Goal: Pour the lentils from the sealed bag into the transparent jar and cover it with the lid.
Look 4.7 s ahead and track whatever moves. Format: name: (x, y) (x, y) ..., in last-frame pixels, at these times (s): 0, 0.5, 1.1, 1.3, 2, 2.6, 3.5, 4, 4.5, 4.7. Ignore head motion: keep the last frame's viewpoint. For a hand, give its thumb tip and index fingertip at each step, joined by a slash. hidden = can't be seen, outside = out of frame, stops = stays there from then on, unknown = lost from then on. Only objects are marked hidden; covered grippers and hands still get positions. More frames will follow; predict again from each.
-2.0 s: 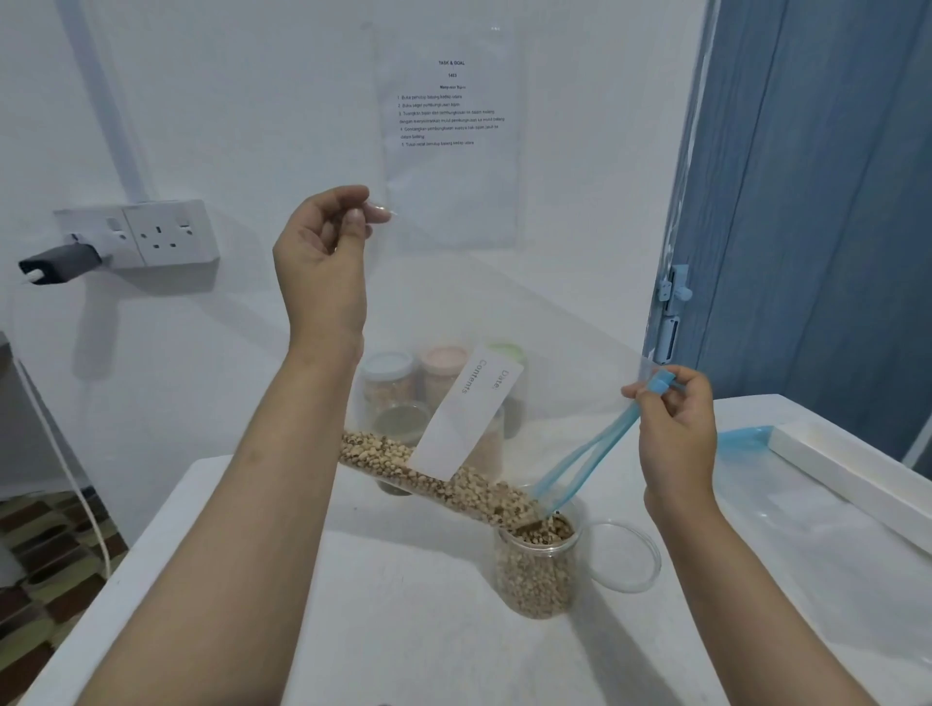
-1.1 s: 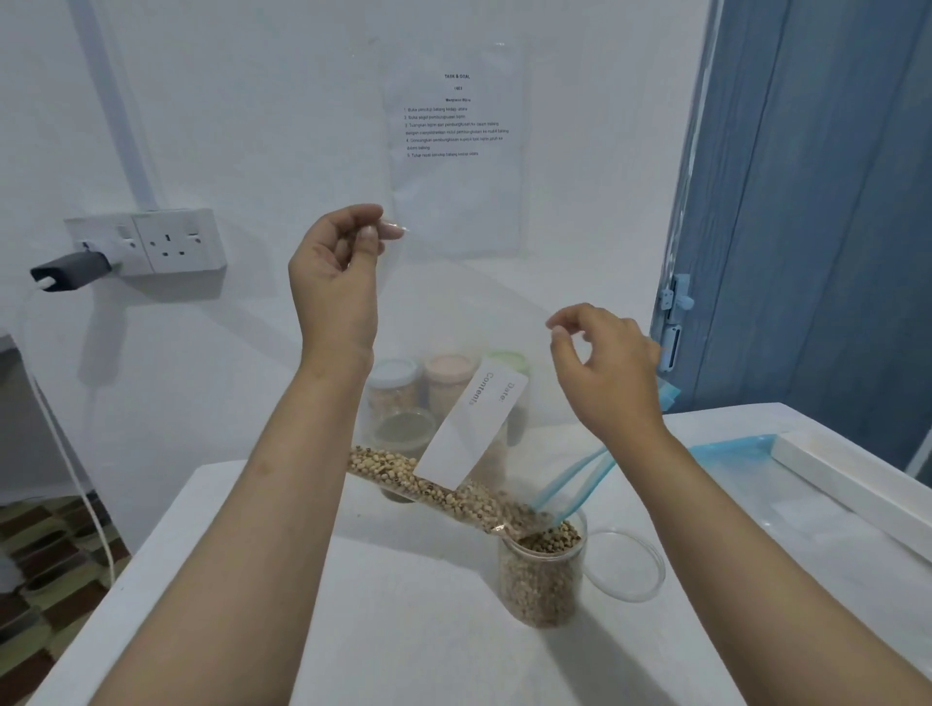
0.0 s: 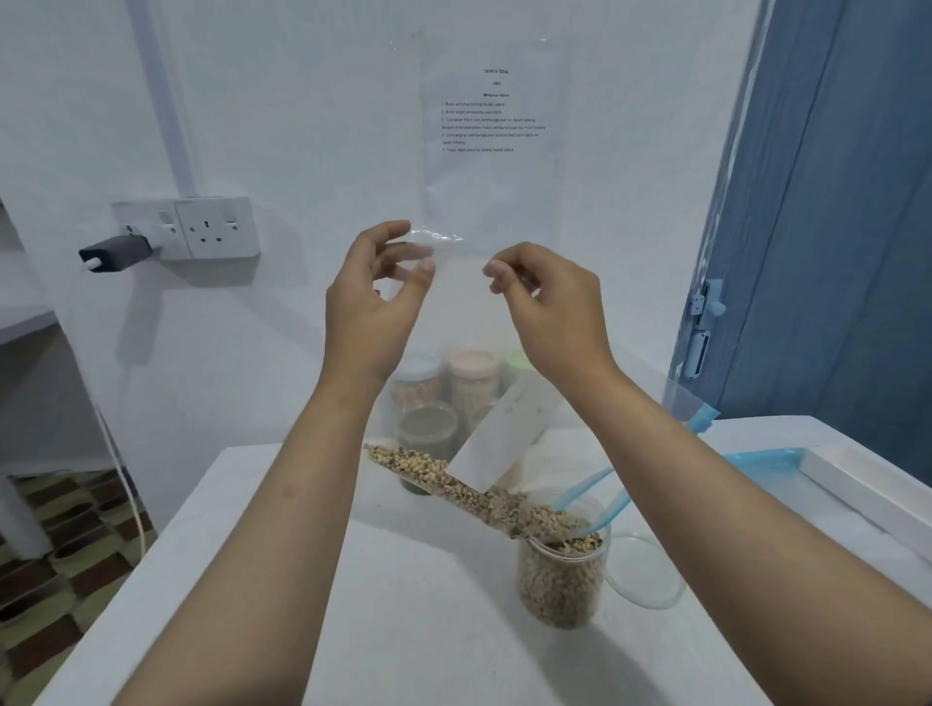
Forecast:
clear zip bag with blue seal and white label: (502, 396) (506, 386) (507, 372) (508, 370) (505, 371) (509, 360) (507, 354) (500, 350) stops
left hand: (428, 259)/(410, 227) (388, 305)/(390, 314) (401, 280)/(399, 286) (401, 277)/(398, 284) (401, 277)/(399, 286) (409, 267)/(405, 271) (403, 256)/(398, 261) (393, 253)/(388, 259) (384, 246)/(379, 252) (383, 246)/(378, 251)
right hand: (504, 266)/(489, 275) (498, 253)/(482, 264) (518, 234)/(501, 244) (518, 232)/(503, 242) (533, 252)/(516, 259) (609, 304)/(599, 308) (607, 288)/(598, 291) (598, 281)/(588, 285) (594, 274)/(585, 280) (594, 274)/(582, 280)

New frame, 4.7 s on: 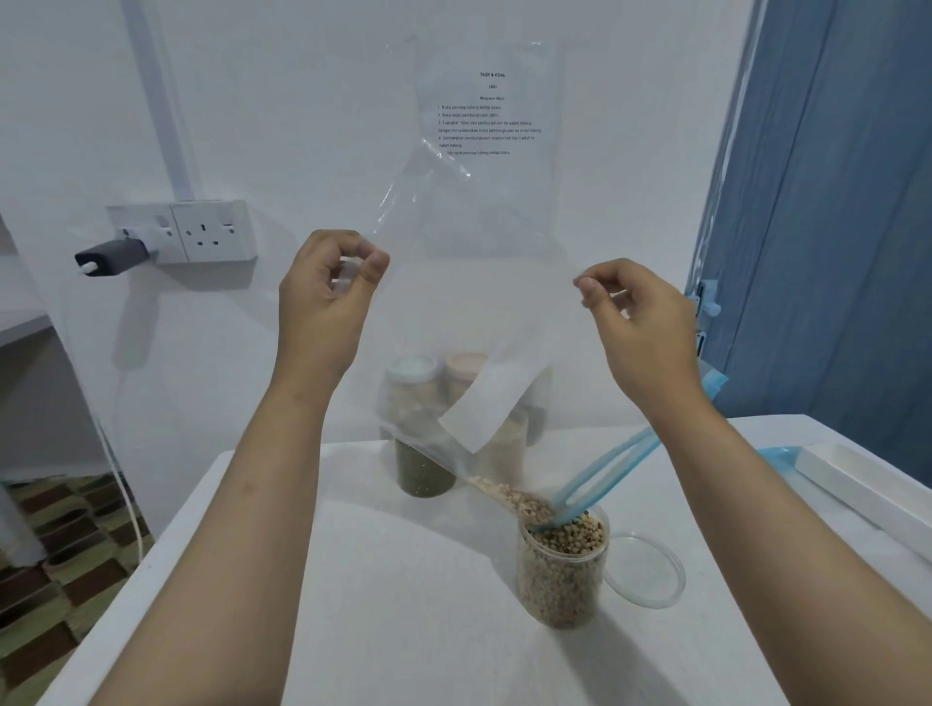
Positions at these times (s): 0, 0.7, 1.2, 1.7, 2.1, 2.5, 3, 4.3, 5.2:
clear zip bag with blue seal and white label: (495, 346) (493, 334) (504, 365) (538, 398) (514, 334) (522, 337) (524, 339) (528, 324) (526, 324)
left hand: (382, 250)/(377, 255) (382, 239)/(375, 244) (367, 347)/(299, 310) (404, 405)/(385, 395) (378, 322)/(380, 337) (367, 325)/(384, 323) (350, 314)/(384, 321) (343, 296)/(374, 309) (334, 298)/(366, 309)
right hand: (591, 276)/(580, 282) (599, 263)/(587, 268) (599, 284)/(586, 288) (608, 289)/(596, 293) (602, 277)/(593, 286) (614, 283)/(600, 289) (620, 285)/(607, 290) (625, 268)/(610, 274) (630, 268)/(614, 274)

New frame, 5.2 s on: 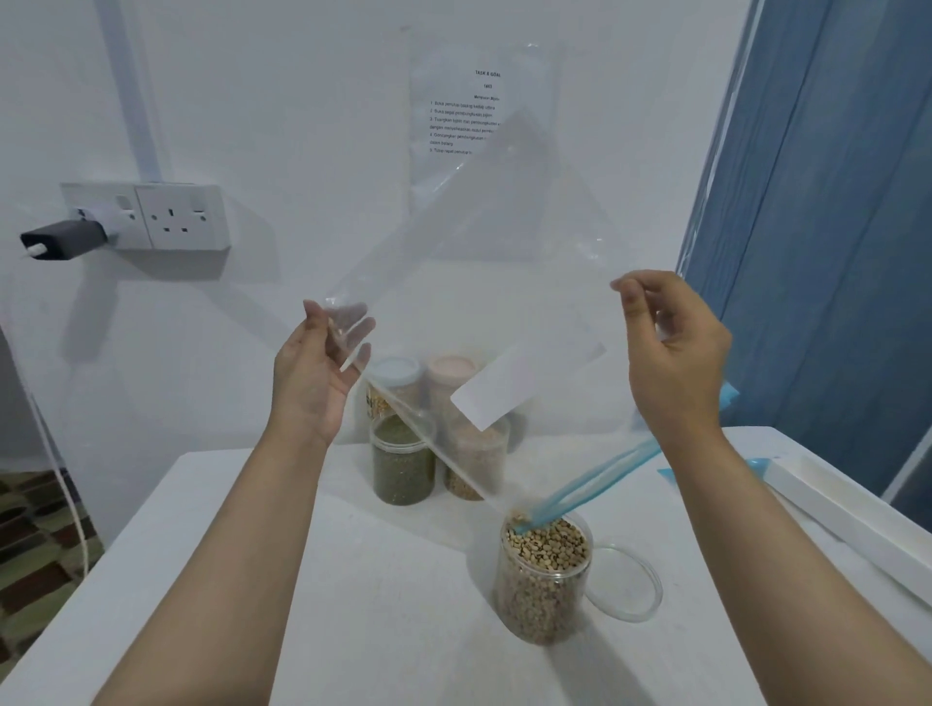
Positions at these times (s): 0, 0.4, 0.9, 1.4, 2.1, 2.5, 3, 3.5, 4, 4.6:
clear zip bag with blue seal and white label: (520, 335) (532, 347) (537, 349) (542, 351) (537, 358) (536, 360) (534, 354) (541, 354) (543, 345) (547, 336)
left hand: (316, 298)/(350, 311) (342, 322)/(359, 311) (341, 318)/(346, 305) (349, 310)/(364, 314) (332, 307)/(380, 294) (375, 312)/(385, 312) (372, 322)/(372, 319) (376, 310)/(386, 318) (369, 307)/(390, 308) (371, 310)/(389, 306)
right hand: (630, 283)/(613, 287) (626, 293)/(610, 294) (634, 299)/(618, 299) (643, 304)/(624, 306) (633, 305)/(616, 302) (635, 304)/(620, 307) (640, 298)/(626, 303) (638, 302)/(623, 307) (653, 298)/(636, 304) (667, 310)/(652, 316)

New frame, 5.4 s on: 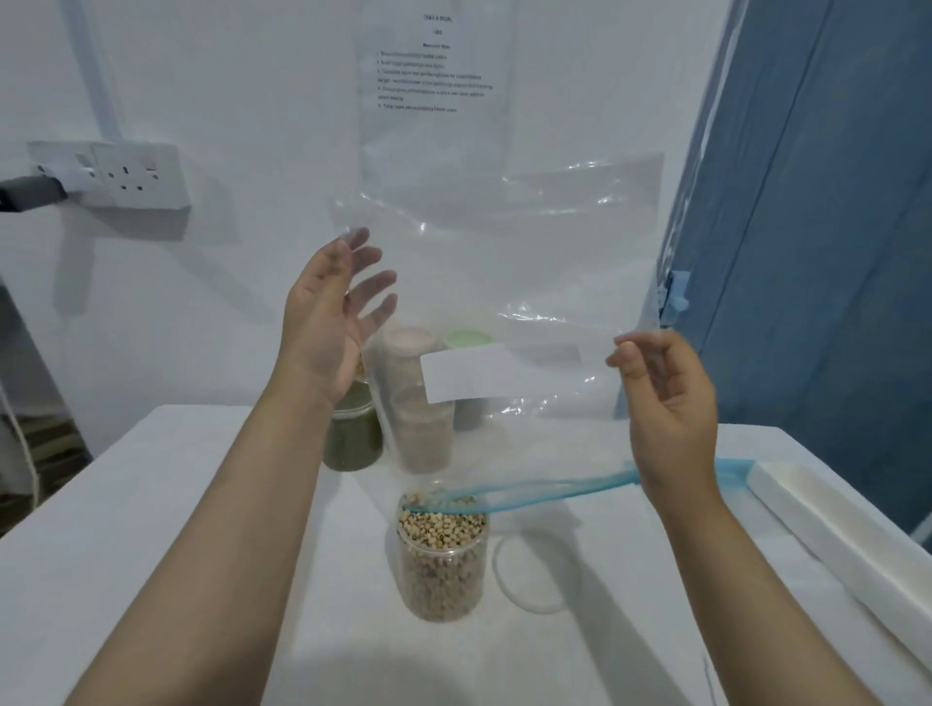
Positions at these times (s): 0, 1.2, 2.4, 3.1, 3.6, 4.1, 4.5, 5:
clear zip bag with blue seal and white label: (502, 342) (531, 343) (527, 335) (556, 424) (607, 470) (728, 593) (772, 589) (788, 593)
left hand: (347, 245)/(367, 236) (401, 359)/(410, 352) (420, 364)/(406, 338) (425, 397)/(441, 353) (490, 365)/(494, 352) (616, 426)/(614, 462) (630, 447)/(640, 479) (656, 500)/(648, 488)
right hand: (626, 343)/(620, 342) (639, 349)/(631, 351) (622, 315)/(611, 315) (681, 400)/(662, 366) (763, 399)/(739, 421) (863, 510)/(856, 513) (875, 512)/(862, 519) (879, 519)/(857, 519)

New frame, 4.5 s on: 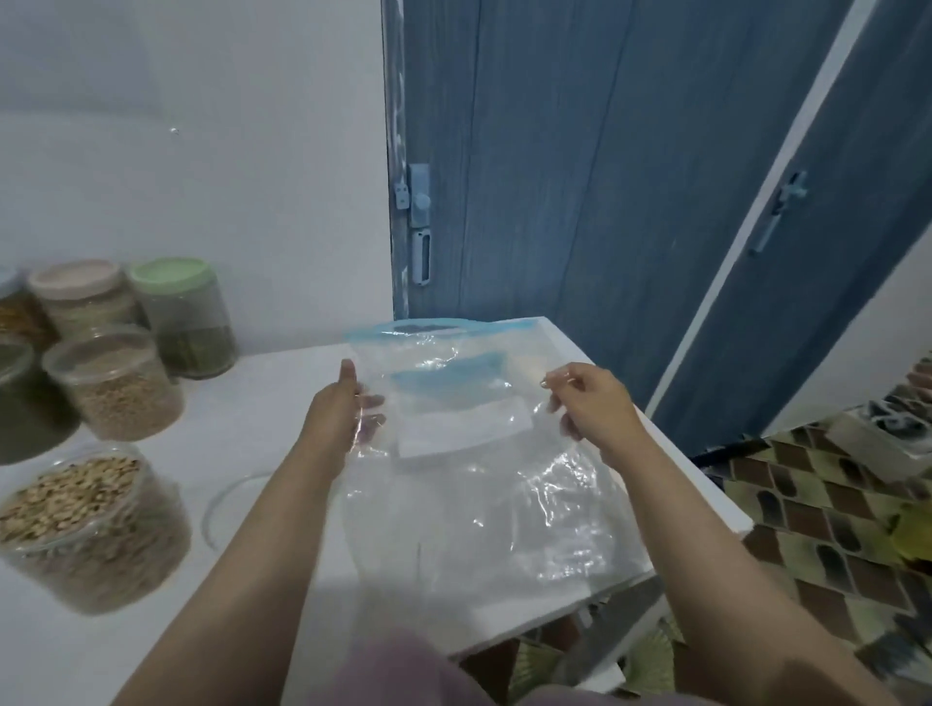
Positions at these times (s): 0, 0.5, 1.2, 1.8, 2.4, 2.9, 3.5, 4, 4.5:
clear zip bag with blue seal and white label: (481, 466) (507, 464) (518, 480) (512, 436) (519, 462) stops
long white cardboard box: (616, 415) (616, 415) (616, 415) (616, 415) (616, 415) (635, 427) (590, 333) (556, 442) (563, 431)
left hand: (350, 362)/(367, 392) (397, 409)/(396, 398) (418, 376)/(416, 393) (406, 381)/(392, 372) (437, 435)/(408, 414) (459, 464)/(426, 442) (460, 454)/(428, 434) stops
right hand: (554, 377)/(545, 386) (577, 381)/(562, 386) (579, 386)/(565, 393) (584, 358)/(570, 361) (591, 369)/(585, 355) (640, 421)/(614, 426) (614, 343)/(577, 322) (592, 452)/(570, 439) (592, 437)/(588, 395)

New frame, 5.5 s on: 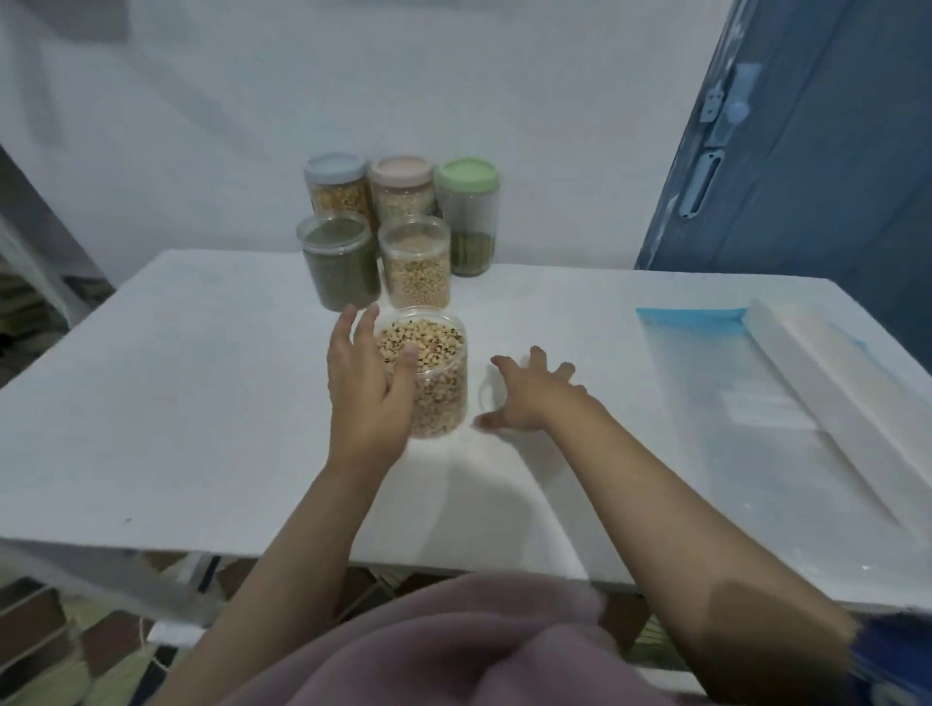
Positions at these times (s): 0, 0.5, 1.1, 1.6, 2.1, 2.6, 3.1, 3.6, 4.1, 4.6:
transparent jar of black-eyed beans: (427, 376) (427, 379) (430, 377) (430, 378) (435, 378) (432, 376) (439, 375) (474, 332) (486, 275) (476, 274)
clear round lid: (513, 396) (502, 354) (421, 331) (421, 338) (424, 340) (418, 339) (426, 336) (471, 295) (485, 238) (475, 238)
left hand: (406, 338)/(374, 304) (411, 387)/(392, 309) (376, 329)/(403, 309) (389, 358)/(403, 319) (400, 390)/(397, 329) (399, 385)/(399, 331) (404, 381)/(409, 328) (425, 307)/(407, 264) (415, 264)/(408, 234) (400, 262)/(396, 231)
right hand: (473, 421)/(498, 359) (444, 358)/(503, 295) (400, 368)/(429, 316) (404, 373)/(421, 325) (464, 337)/(465, 308) (416, 366)/(420, 324) (422, 367)/(428, 320) (469, 312)/(486, 282) (480, 250)/(501, 230) (464, 249)/(488, 230)

